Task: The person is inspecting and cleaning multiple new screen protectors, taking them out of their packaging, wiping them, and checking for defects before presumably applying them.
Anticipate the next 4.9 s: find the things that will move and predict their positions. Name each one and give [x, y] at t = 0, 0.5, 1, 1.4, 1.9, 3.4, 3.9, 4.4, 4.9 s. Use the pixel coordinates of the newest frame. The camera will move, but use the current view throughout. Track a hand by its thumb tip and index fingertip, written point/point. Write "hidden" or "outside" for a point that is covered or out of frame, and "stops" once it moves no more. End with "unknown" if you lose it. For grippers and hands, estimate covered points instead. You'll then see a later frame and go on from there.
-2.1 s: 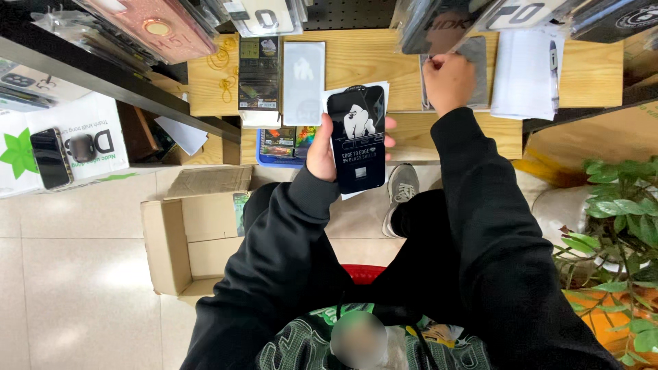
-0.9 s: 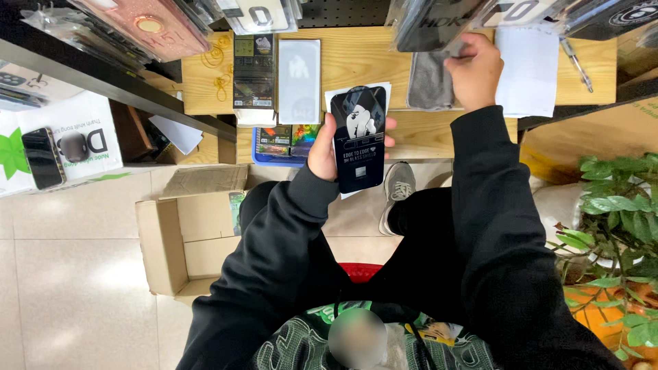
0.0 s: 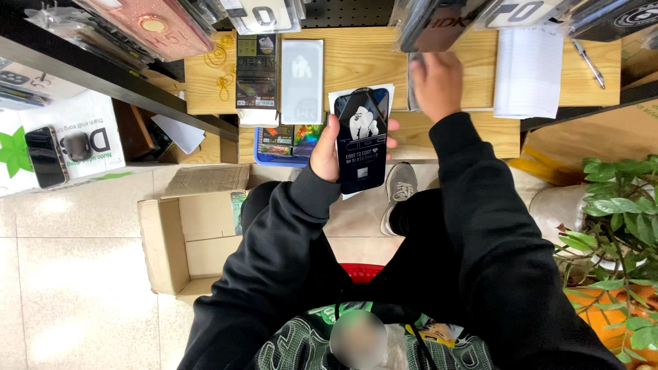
black glass screen protector with gorilla print: [362, 141] [352, 137] [349, 149] [349, 143] [322, 124] [316, 120] [364, 145] [323, 122] [343, 131]
white protector sleeve: [387, 90] [374, 84] [378, 106] [376, 97] [332, 67] [310, 59] [354, 103] [319, 63] [345, 74]
gray cleaning cloth: [414, 84] [413, 71] [414, 65] [418, 62] [395, 139] [375, 183] [403, 121] [366, 148] [388, 129]
left hand: [332, 118]/[384, 114] [316, 115]/[375, 107] [305, 120]/[378, 121] [305, 116]/[375, 116] [275, 100]/[344, 99] [273, 100]/[329, 79] [343, 116]/[371, 107] [282, 93]/[339, 84] [303, 100]/[346, 89]
right hand: [418, 60]/[423, 67] [398, 64]/[416, 53] [418, 78]/[421, 76] [417, 79]/[422, 72] [420, 108]/[397, 100] [374, 168]/[361, 154] [403, 106]/[413, 104] [363, 138]/[380, 140] [385, 121]/[395, 122]

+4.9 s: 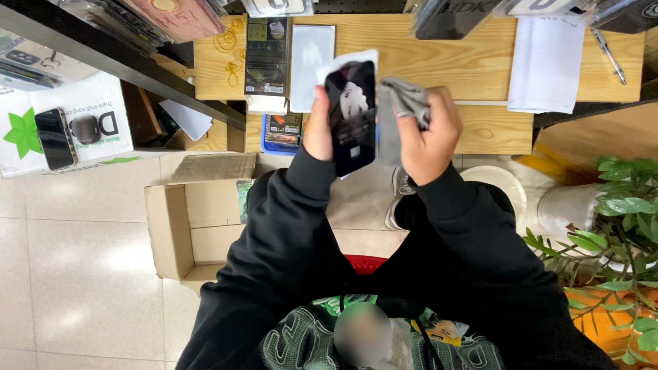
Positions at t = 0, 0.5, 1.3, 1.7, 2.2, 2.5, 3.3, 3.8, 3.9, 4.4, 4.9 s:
black glass screen protector with gorilla print: [352, 117] [372, 143] [344, 108] [364, 120] [355, 93] [338, 100] [330, 107] [367, 159] [363, 159] [321, 95] [334, 106]
white protector sleeve: [356, 58] [369, 89] [346, 53] [366, 60] [357, 65] [329, 50] [321, 43] [367, 77] [366, 69] [307, 35] [322, 39]
gray cleaning cloth: [399, 115] [401, 103] [348, 179] [411, 100] [365, 113] [350, 134] [387, 145] [389, 101] [383, 107] [359, 146] [450, 93]
left hand: [312, 83]/[357, 73] [360, 103]/[382, 89] [307, 78]/[365, 72] [329, 83]/[376, 73] [330, 92]/[367, 95] [300, 80]/[356, 69] [288, 78]/[338, 57] [352, 103]/[372, 82] [339, 99]/[367, 84] [279, 72]/[332, 52] [284, 76]/[342, 56]
right hand: [395, 106]/[406, 108] [401, 96]/[404, 95] [352, 166]/[344, 168] [400, 97]/[410, 92] [356, 138]/[342, 127] [341, 167]/[323, 161] [394, 138]/[390, 129] [371, 115]/[366, 103] [361, 130]/[352, 120] [354, 169]/[332, 169] [459, 69]/[455, 63]

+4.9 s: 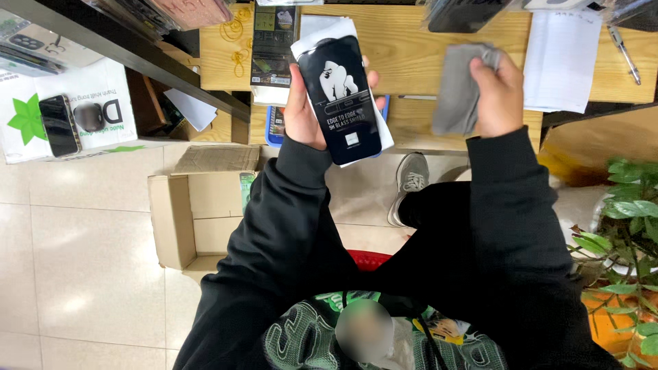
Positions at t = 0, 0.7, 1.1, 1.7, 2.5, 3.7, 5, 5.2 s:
black glass screen protector with gorilla print: [341, 101] [363, 114] [379, 125] [389, 153] [494, 107] [466, 97] [424, 95] [418, 89]
white protector sleeve: [331, 31] [368, 52] [389, 67] [403, 100] [384, 148] [398, 180] [397, 155] [394, 149]
gray cleaning cloth: [461, 89] [476, 62] [516, 69] stops
left hand: [290, 68]/[350, 49] [328, 80]/[384, 68] [350, 82]/[402, 81] [379, 97]/[425, 120] [397, 120]/[393, 134] [414, 157]/[419, 155] [384, 104]/[381, 113] [381, 99]/[375, 111]
right hand: [469, 65]/[466, 59] [480, 56]/[497, 35] [450, 60]/[440, 94] [415, 118]/[392, 90] [585, 76]/[498, 44] [546, 48]/[463, 30] [477, 66]/[425, 62] [456, 75]/[415, 70]

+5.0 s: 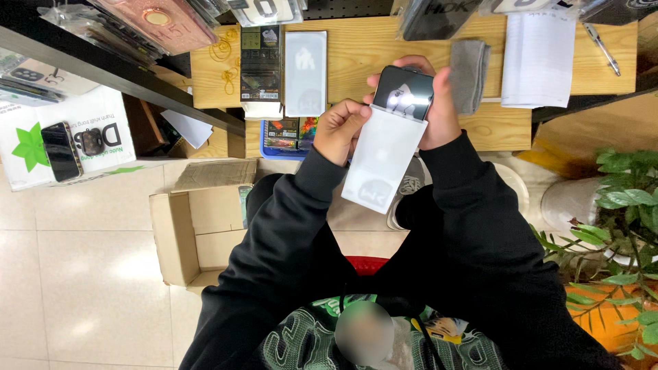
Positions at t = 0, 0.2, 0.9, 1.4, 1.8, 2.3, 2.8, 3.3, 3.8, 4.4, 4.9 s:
black glass screen protector with gorilla print: [401, 101] [395, 95] [379, 92] hidden hidden hidden hidden hidden hidden hidden hidden
white protector sleeve: [383, 159] [380, 154] [369, 138] [367, 145] [343, 104] [364, 95] [364, 94] [367, 88] [357, 93] [375, 104] [374, 108]
left hand: [367, 112]/[365, 120] [363, 107]/[359, 118] [361, 104]/[357, 100] [377, 119]/[371, 107] [332, 91]/[320, 84] [357, 103]/[325, 82] [352, 99]/[325, 89] [333, 94]/[327, 87] [323, 88]/[296, 58] [350, 110]/[332, 106] [357, 113]/[332, 113]
right hand: [447, 71]/[399, 69] [428, 80]/[391, 77] [378, 106]/[382, 83] [376, 108]/[371, 100] [367, 128]/[368, 124] [367, 103]/[402, 83] [372, 99]/[412, 82] [396, 90]/[407, 80] [374, 123]/[388, 71] [379, 105]/[404, 89] [371, 112]/[414, 94]

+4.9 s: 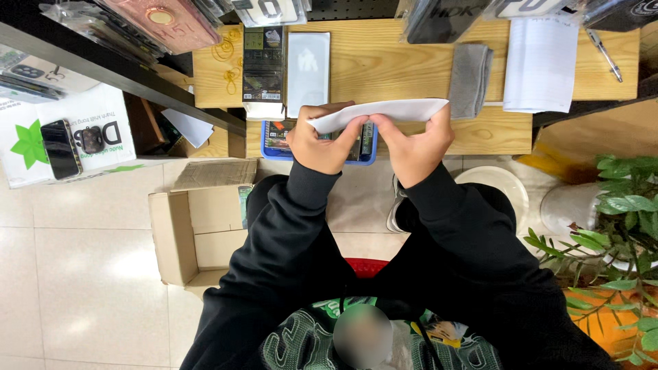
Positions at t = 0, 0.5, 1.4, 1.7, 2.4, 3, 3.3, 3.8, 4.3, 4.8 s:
white protector sleeve: [378, 111] [373, 90] [343, 89] [366, 90] [394, 75] [389, 55] [388, 57] [399, 70] stops
white protector sleeve: [307, 70] [307, 70] [307, 70] [307, 70] [307, 70] [307, 70] [307, 70] [300, 88] [345, 95] [373, 123]
left hand: [360, 116]/[336, 115] [341, 105]/[332, 101] [335, 103]/[339, 99] [349, 111]/[351, 106] [351, 110]/[345, 95] [341, 106]/[346, 97] [322, 107]/[320, 104] [310, 100]/[307, 121] [341, 118]/[341, 119] [333, 114]/[344, 94]
right hand: [375, 115]/[418, 98] [399, 92]/[409, 89] [370, 127]/[382, 95] [383, 103]/[389, 109] [403, 79]/[405, 77] [374, 106]/[377, 70] [363, 107]/[372, 70] [361, 119]/[366, 99] [363, 129]/[371, 117] [384, 124]/[377, 133]

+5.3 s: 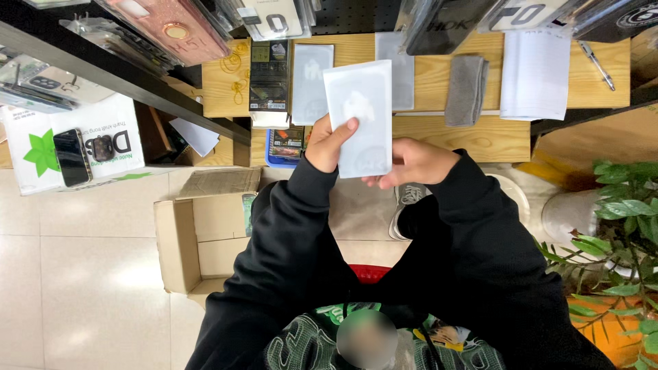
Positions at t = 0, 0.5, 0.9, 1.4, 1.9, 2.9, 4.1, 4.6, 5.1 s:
white protector sleeve: [361, 119] [360, 111] [361, 106] [383, 133] [417, 166] [388, 188] [366, 158] [343, 145] [345, 138]
black glass screen protector with gorilla print: hidden hidden [355, 54] [394, 80] [434, 112] [430, 127] [391, 164] [370, 155] [373, 157]
left hand: [349, 119]/[360, 112] [357, 115]/[354, 118] [360, 112]/[355, 115] [379, 131]/[373, 130] [406, 169]/[409, 163] [386, 171]/[407, 158] [364, 147]/[380, 145] [339, 138]/[396, 125] [343, 144]/[400, 131]
right hand: [373, 179]/[368, 175] [359, 159]/[365, 170] [362, 154]/[362, 154] [418, 115]/[400, 91] [471, 121]/[420, 80] [489, 77]/[446, 60] [423, 116]/[400, 102] [419, 145]/[420, 97] [414, 173]/[417, 109]

